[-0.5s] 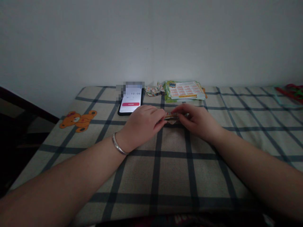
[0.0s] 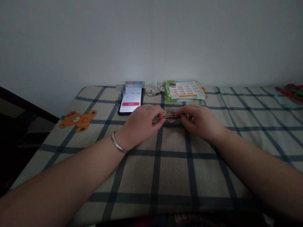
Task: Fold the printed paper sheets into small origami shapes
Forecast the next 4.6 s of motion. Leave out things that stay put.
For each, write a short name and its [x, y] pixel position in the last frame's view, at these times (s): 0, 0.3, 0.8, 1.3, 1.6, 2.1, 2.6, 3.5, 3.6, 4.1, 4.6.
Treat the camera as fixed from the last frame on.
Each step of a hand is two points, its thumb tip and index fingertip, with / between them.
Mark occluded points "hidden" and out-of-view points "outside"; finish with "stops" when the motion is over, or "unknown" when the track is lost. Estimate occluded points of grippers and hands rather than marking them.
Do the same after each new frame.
left hand: [163, 120]/[160, 120] [163, 121]/[160, 121] [163, 118]/[159, 118] [163, 115]/[158, 116] [167, 121]/[167, 112] [168, 120]/[169, 118] [169, 123]/[167, 121] [167, 124]/[166, 123] [167, 123]/[166, 123] [166, 123]/[163, 123] [160, 115]/[166, 114]
right hand: [181, 118]/[175, 118] [175, 122]/[172, 118] [176, 119]/[177, 116] [176, 118]/[179, 117] [174, 120]/[178, 120] [172, 121]/[178, 122] [171, 122]/[178, 121] [173, 123]/[173, 124] [173, 122]/[174, 124] [172, 123]/[173, 124] [177, 116]/[172, 116]

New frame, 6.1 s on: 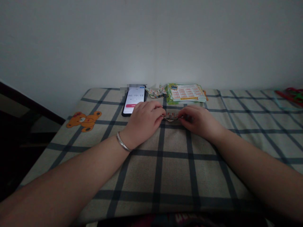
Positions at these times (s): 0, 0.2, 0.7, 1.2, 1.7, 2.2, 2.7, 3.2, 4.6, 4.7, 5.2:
small folded paper origami: [171, 117] [173, 111] [179, 97] [157, 85] [153, 91] [158, 91] stops
printed paper sheet with green border: [187, 93] [187, 93] [187, 93] [187, 93] [187, 93] [187, 93] [187, 93] [186, 90] [182, 124] [182, 124] [179, 128]
left hand: [162, 117]/[164, 115] [163, 118]/[162, 117] [167, 129]/[166, 127] [167, 129]/[166, 127] [165, 128]/[165, 127] [166, 129]/[166, 126] [166, 129]/[166, 126] [166, 129]/[166, 127] [164, 138]/[166, 135] [162, 137]/[164, 135] [169, 146]/[166, 144]
right hand: [181, 120]/[178, 118] [182, 116]/[180, 115] [187, 103]/[186, 103] [166, 86]/[164, 87] [159, 85]/[158, 88] [167, 89]/[165, 88] [182, 102]/[181, 96] [185, 98]/[184, 99] [196, 134]/[189, 136] [196, 135]/[189, 136] [187, 145]/[186, 145]

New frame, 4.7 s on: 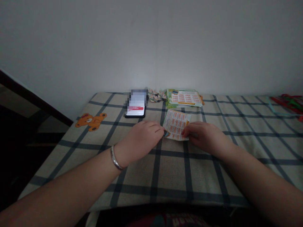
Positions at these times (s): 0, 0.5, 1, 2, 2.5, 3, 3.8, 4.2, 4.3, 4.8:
printed paper sheet with green border: [177, 125] [175, 127] [177, 130] [176, 133] [175, 131] [174, 130] [175, 127] [172, 131] stops
left hand: [160, 137]/[162, 135] [165, 144]/[164, 143] [166, 149]/[166, 133] [158, 137]/[162, 136] [165, 142]/[172, 137] [166, 144]/[172, 136] [164, 140]/[167, 137] [164, 146]/[168, 141] [164, 146]/[169, 140] [166, 144]/[169, 133]
right hand: [191, 136]/[185, 137] [182, 144]/[181, 144] [186, 142]/[183, 143] [185, 134]/[186, 137] [183, 133]/[180, 131] [183, 142]/[180, 137] [184, 142]/[179, 139] [183, 147]/[176, 142] [183, 146]/[176, 141] [182, 144]/[176, 137]

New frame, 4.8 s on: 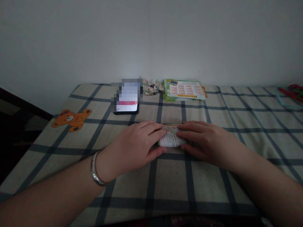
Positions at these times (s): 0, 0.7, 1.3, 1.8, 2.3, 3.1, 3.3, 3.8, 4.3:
left hand: [164, 146]/[167, 132] [163, 144]/[164, 136] [163, 143]/[163, 133] [162, 143]/[163, 133] [163, 144]/[162, 134] [164, 143]/[162, 133] [164, 143]/[162, 132] [162, 136]/[161, 129] [160, 126]/[159, 118]
right hand: [183, 145]/[176, 136] [184, 141]/[178, 135] [182, 140]/[178, 133] [183, 140]/[178, 133] [183, 135]/[180, 127] [180, 132]/[183, 125] [180, 131]/[184, 127] [182, 128]/[182, 130] [181, 126]/[182, 126]

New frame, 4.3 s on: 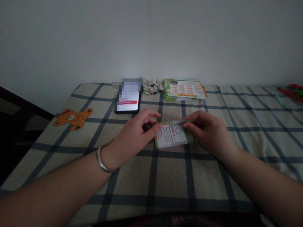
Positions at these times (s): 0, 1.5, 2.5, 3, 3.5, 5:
printed paper sheet with green border: [174, 134] [171, 130] [170, 130] [170, 129] [173, 130] [170, 128]
left hand: [160, 125]/[159, 117] [159, 123]/[161, 118] [157, 124]/[160, 117] [156, 121]/[159, 116] [161, 125]/[161, 119] [156, 121]/[160, 116]
right hand: [182, 125]/[182, 125] [181, 125]/[182, 118] [179, 127]/[179, 118] [180, 126]/[180, 118] [182, 122]/[185, 119] [180, 123]/[179, 119]

